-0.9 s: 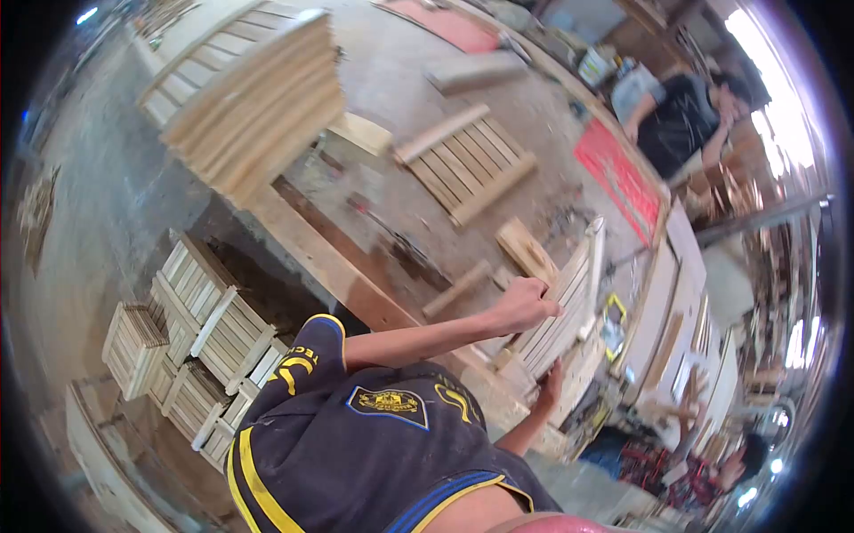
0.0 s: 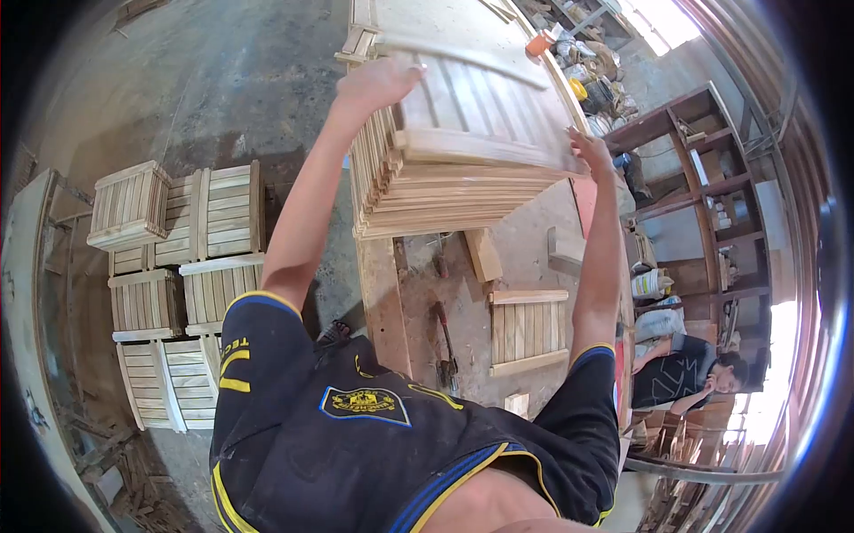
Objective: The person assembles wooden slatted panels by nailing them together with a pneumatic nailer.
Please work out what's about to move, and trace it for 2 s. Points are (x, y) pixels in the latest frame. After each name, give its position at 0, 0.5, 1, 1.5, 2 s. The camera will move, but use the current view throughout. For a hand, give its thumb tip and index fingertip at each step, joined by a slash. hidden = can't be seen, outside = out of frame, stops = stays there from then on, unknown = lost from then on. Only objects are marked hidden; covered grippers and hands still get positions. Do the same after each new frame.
slatted wooden panel with two rails: (528, 332) (528, 332) (528, 332) (525, 330) (526, 369)
left hand: (430, 73)/(389, 96) (437, 157)/(415, 130) (412, 160)/(384, 138) (475, 316)/(471, 320) (519, 349)/(516, 356)
right hand: (574, 130)/(575, 141) (580, 151)/(572, 151) (573, 219)/(570, 224) (507, 360)/(506, 373) (510, 408)/(502, 402)

